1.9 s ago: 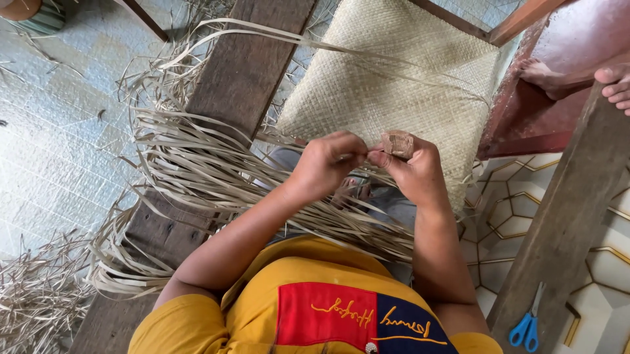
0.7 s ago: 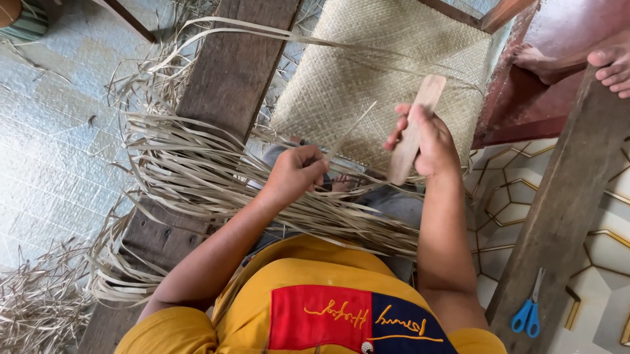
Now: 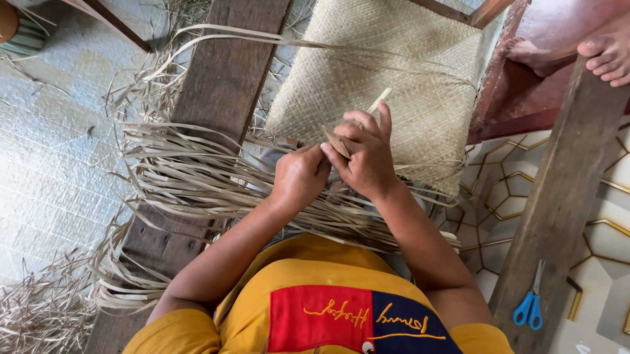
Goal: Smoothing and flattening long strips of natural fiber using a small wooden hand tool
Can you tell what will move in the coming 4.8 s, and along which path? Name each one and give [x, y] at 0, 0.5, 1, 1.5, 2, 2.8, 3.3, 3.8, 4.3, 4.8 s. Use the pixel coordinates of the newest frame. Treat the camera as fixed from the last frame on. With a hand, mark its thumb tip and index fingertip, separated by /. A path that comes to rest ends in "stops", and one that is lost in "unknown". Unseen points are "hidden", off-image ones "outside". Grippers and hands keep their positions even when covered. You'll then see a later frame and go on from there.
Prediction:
flat wooden hand tool: [338, 145] [376, 103] [358, 165] [456, 89] [348, 122] [358, 111] [346, 145] [404, 145] [473, 89] [339, 123]
long pale fiber strip: [333, 147] [349, 146] [337, 161] [349, 155] [342, 163] [336, 151] [330, 125] [341, 142] [372, 111] [329, 138]
left hand: [326, 150]/[326, 157] [332, 169]/[335, 178] [336, 162]/[340, 165] [332, 186]/[332, 192] [334, 174]/[334, 177] [330, 163]/[335, 172] [338, 169]/[338, 173] [287, 137]/[297, 138] [310, 138]/[307, 139] [329, 146]/[324, 157]
right hand: [322, 142]/[326, 137] [358, 95]/[375, 109] [337, 160]/[331, 157] [442, 76]/[434, 90] [334, 128]/[350, 130] [336, 117]/[345, 103] [320, 152]/[324, 153] [383, 162]/[384, 154] [452, 74]/[462, 71] [328, 124]/[346, 138]

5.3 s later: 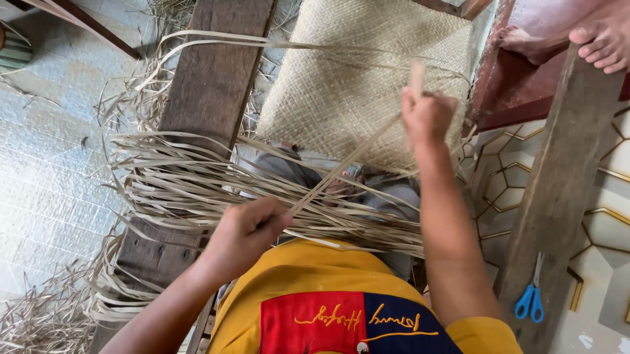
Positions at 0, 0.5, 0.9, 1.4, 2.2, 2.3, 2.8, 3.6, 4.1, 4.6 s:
flat wooden hand tool: [416, 90] [320, 174] [355, 121] [328, 168] [353, 153] [339, 152] [409, 92] [411, 95] [341, 158] [381, 111]
long pale fiber strip: [343, 165] [306, 182] [322, 171] [315, 189] [324, 168] [319, 164] [336, 126] [351, 160] [322, 163] [340, 161]
left hand: [285, 218]/[287, 224] [302, 189]/[307, 189] [290, 205]/[293, 214] [300, 195]/[305, 200] [313, 180]/[308, 184] [318, 177]/[307, 182] [260, 166]/[282, 135] [314, 196]/[308, 204] [320, 174]/[328, 170] [300, 201]/[309, 202]
right hand: [399, 93]/[409, 107] [298, 174]/[328, 184] [338, 116]/[357, 131] [301, 174]/[307, 180] [325, 155]/[322, 147] [316, 156]/[321, 140] [395, 87]/[405, 99] [396, 85]/[402, 103] [323, 157]/[344, 171] [359, 105]/[377, 119]

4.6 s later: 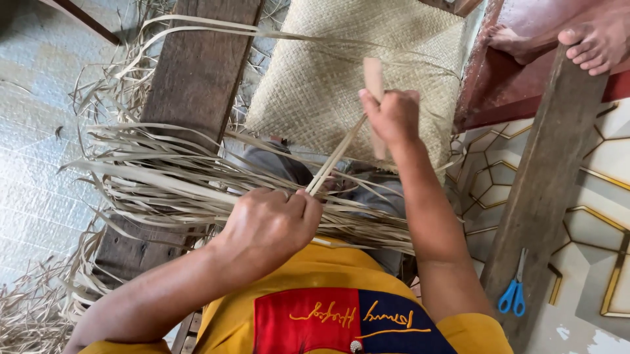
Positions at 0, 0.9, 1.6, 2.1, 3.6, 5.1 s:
flat wooden hand tool: [375, 106] [379, 100] [354, 101] [446, 73] [330, 164] [383, 87]
long pale fiber strip: [335, 157] [327, 144] [340, 130] [364, 121] [318, 171] [332, 123]
left hand: [295, 199]/[304, 199] [277, 179]/[273, 200] [334, 140]/[323, 143] [302, 172]/[297, 181] [318, 189]/[320, 191] [279, 144]/[295, 100]
right hand: [353, 100]/[371, 114] [361, 88]/[371, 106] [340, 98]/[353, 113] [435, 74]/[440, 88] [310, 157]/[328, 180] [375, 85]/[378, 104]

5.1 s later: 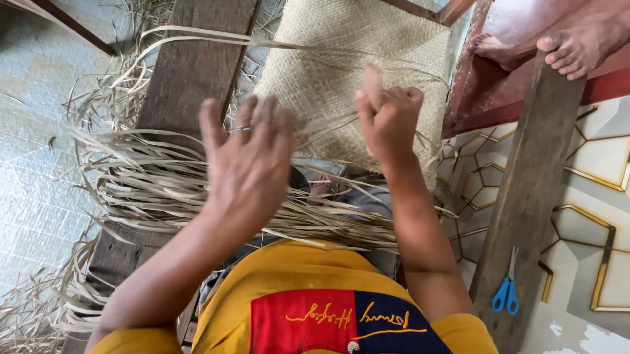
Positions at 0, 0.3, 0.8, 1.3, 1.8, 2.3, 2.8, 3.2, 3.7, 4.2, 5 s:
flat wooden hand tool: [372, 90] [344, 108] [418, 87] [336, 155] [387, 102] [336, 153] [389, 111] [368, 109] [383, 100] [398, 109] [475, 64]
long pale fiber strip: [325, 126] [329, 124] [351, 151] [318, 158] [335, 157] [325, 163] [335, 145] [355, 125] [350, 131] [342, 118] [348, 100]
left hand: [273, 146]/[288, 103] [327, 143]/[322, 145] [295, 196]/[298, 204] [309, 171]/[322, 162] [281, 195]/[293, 196] [306, 172]/[320, 167] [276, 177]/[289, 170] [350, 132]/[339, 132] [325, 156]/[318, 162] [328, 130]/[336, 137] [304, 153]/[312, 159]
right hand: [364, 89]/[368, 107] [328, 113]/[345, 121] [410, 75]/[412, 95] [314, 150]/[339, 164] [376, 87]/[384, 112] [312, 146]/[320, 166] [371, 103]/[385, 121] [349, 103]/[368, 120] [369, 86]/[385, 106] [377, 104]/[362, 102] [468, 49]/[462, 66]

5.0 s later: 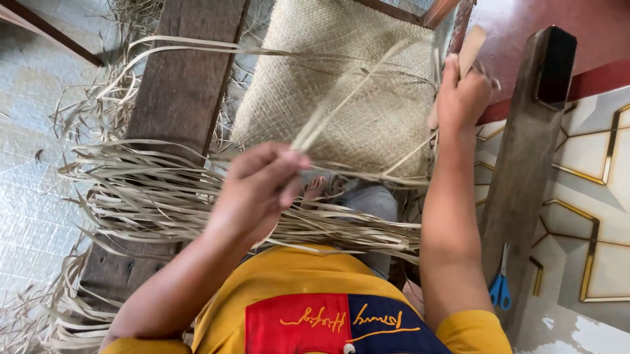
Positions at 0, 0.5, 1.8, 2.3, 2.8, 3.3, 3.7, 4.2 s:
flat wooden hand tool: [461, 69] [336, 132] [373, 112] [472, 79] [345, 137] [362, 109] [462, 78] [333, 138]
long pale fiber strip: [340, 106] [330, 150] [333, 145] [379, 134] [332, 147] [340, 154] [365, 143] [320, 167]
left hand: [298, 159]/[306, 165] [327, 163]/[324, 170] [293, 145]/[305, 109] [315, 147]/[308, 150] [333, 151]/[323, 159] [319, 175]/[311, 184] [299, 175]/[290, 185] [312, 175]/[307, 178]
right hand: [453, 55]/[448, 71] [323, 138]/[345, 146] [365, 116]/[373, 132] [463, 78]/[466, 105] [336, 133]/[340, 138] [349, 119]/[359, 130] [451, 82]/[451, 99] [329, 144]/[334, 161]

